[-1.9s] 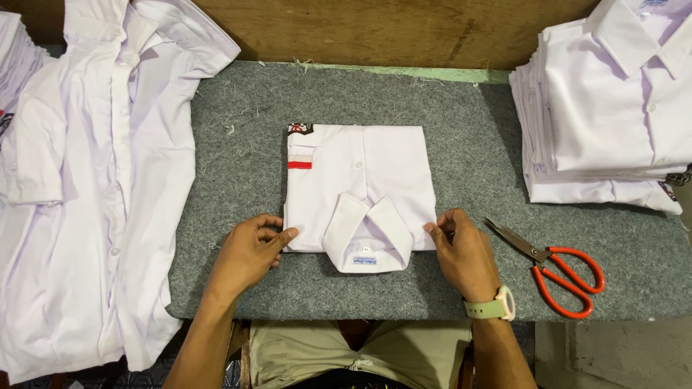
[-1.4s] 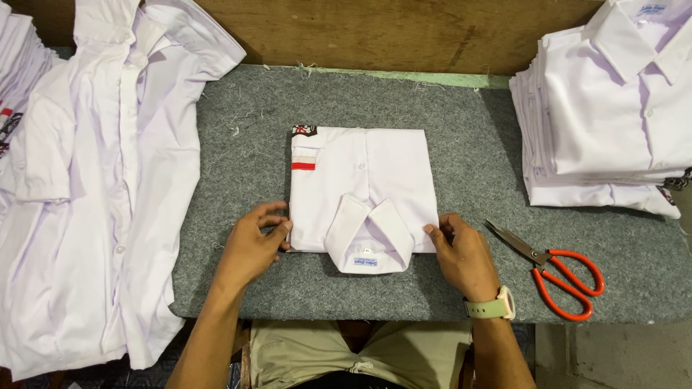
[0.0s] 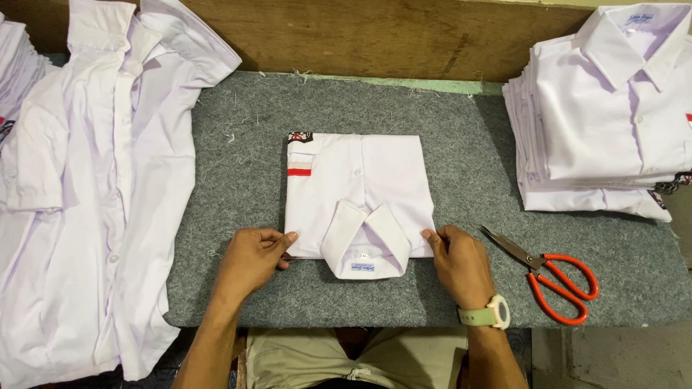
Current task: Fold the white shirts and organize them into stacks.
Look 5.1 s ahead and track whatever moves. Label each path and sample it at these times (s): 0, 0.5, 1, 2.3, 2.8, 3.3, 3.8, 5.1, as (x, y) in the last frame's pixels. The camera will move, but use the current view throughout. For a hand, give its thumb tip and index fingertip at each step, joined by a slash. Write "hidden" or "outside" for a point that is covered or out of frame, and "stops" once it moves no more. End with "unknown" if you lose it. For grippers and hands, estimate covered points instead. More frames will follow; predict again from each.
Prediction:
folded white collared shirt: (360, 198) (358, 198) (360, 200) (359, 202) (347, 239) (344, 273) stops
left hand: (294, 236)/(292, 248) (296, 241)/(290, 246) (298, 228)/(280, 217) (333, 142)/(327, 130) (293, 194)/(285, 204) (352, 188)/(360, 173) (361, 183)/(352, 192) (348, 170)/(338, 176)
right hand: (427, 233)/(434, 247) (428, 226)/(434, 242) (430, 211)/(444, 201) (428, 230)/(436, 231) (430, 233)/(433, 235) (410, 224)/(413, 219) (416, 219)/(427, 240) (435, 219)/(444, 242)

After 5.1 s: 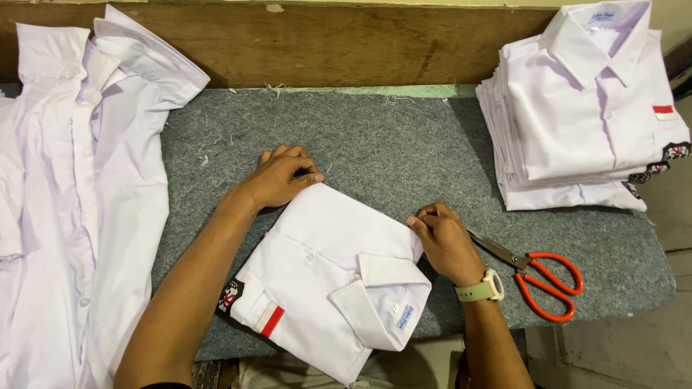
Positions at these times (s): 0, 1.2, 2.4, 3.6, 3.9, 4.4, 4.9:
folded white collared shirt: (324, 279) (327, 262) (339, 206) (336, 209) (331, 230) stops
left hand: (321, 178)/(313, 184) (263, 247)/(269, 226) (247, 252)/(261, 238) (247, 236)/(250, 240) (253, 303)/(262, 306) (271, 272)/(258, 238) (307, 263)/(284, 219)
right hand: (411, 219)/(421, 241) (404, 217)/(403, 208) (354, 292)/(348, 283) (382, 290)/(381, 286) (402, 289)/(402, 291) (401, 266)/(406, 252) (337, 277)/(344, 233)

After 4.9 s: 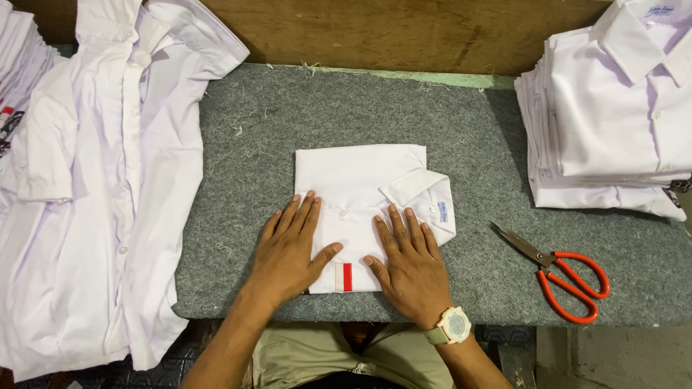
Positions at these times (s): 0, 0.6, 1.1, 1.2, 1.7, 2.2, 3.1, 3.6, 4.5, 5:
folded white collared shirt: (363, 218) (365, 217) (367, 216) (367, 217) (377, 217) (383, 216) (384, 211) (384, 203) (379, 183) (378, 180)
left hand: (338, 244)/(318, 199) (320, 190)/(310, 159) (324, 149)/(316, 147) (324, 149)/(316, 145) (299, 197)/(294, 197) (321, 242)/(311, 240) (321, 162)/(314, 167) (326, 136)/(322, 143) (319, 117)/(316, 123) (354, 132)/(356, 128)
right hand: (366, 261)/(377, 218) (373, 262)/(384, 215) (428, 262)/(444, 260) (430, 260)/(443, 263) (464, 216)/(479, 204) (439, 154)/(452, 143) (446, 177)/(455, 185) (447, 153)/(449, 157) (445, 129)/(444, 141) (454, 120)/(456, 124)

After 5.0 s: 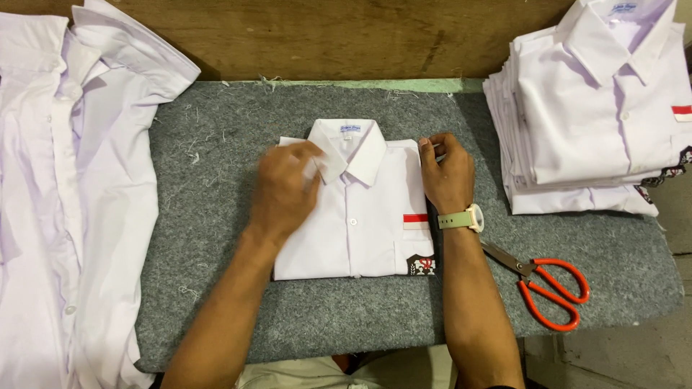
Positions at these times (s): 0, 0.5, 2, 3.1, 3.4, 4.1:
left hand: (320, 164)/(321, 161) (408, 244)/(407, 239) (274, 182)/(273, 182) (273, 184)/(273, 185) (272, 183)/(274, 189) (273, 174)/(278, 181)
right hand: (426, 141)/(429, 143) (425, 147)/(425, 146) (346, 149)/(343, 141) (281, 144)/(280, 144) (279, 144)/(282, 143) (275, 145)/(282, 143)

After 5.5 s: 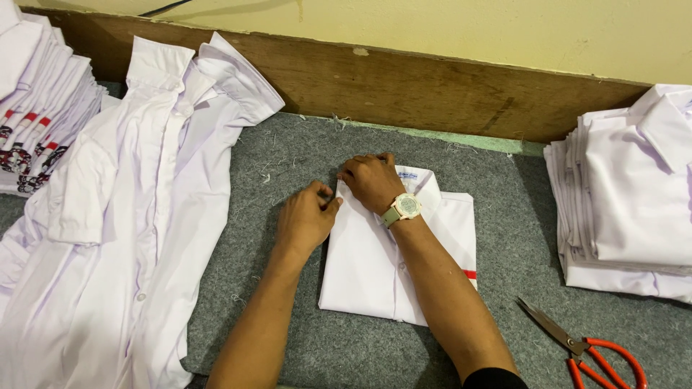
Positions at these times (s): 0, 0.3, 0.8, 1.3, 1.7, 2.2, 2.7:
left hand: (336, 201)/(330, 197) (349, 178)/(350, 171) (349, 175)/(353, 172) (356, 179)/(350, 176) (348, 180)/(340, 161) (352, 291)/(332, 240) (356, 302)/(353, 257)
right hand: (343, 175)/(345, 177) (416, 133)/(413, 132) (457, 187)/(456, 186) (464, 182)/(467, 193) (458, 182)/(465, 186) (452, 183)/(457, 180) (374, 278)/(371, 269)

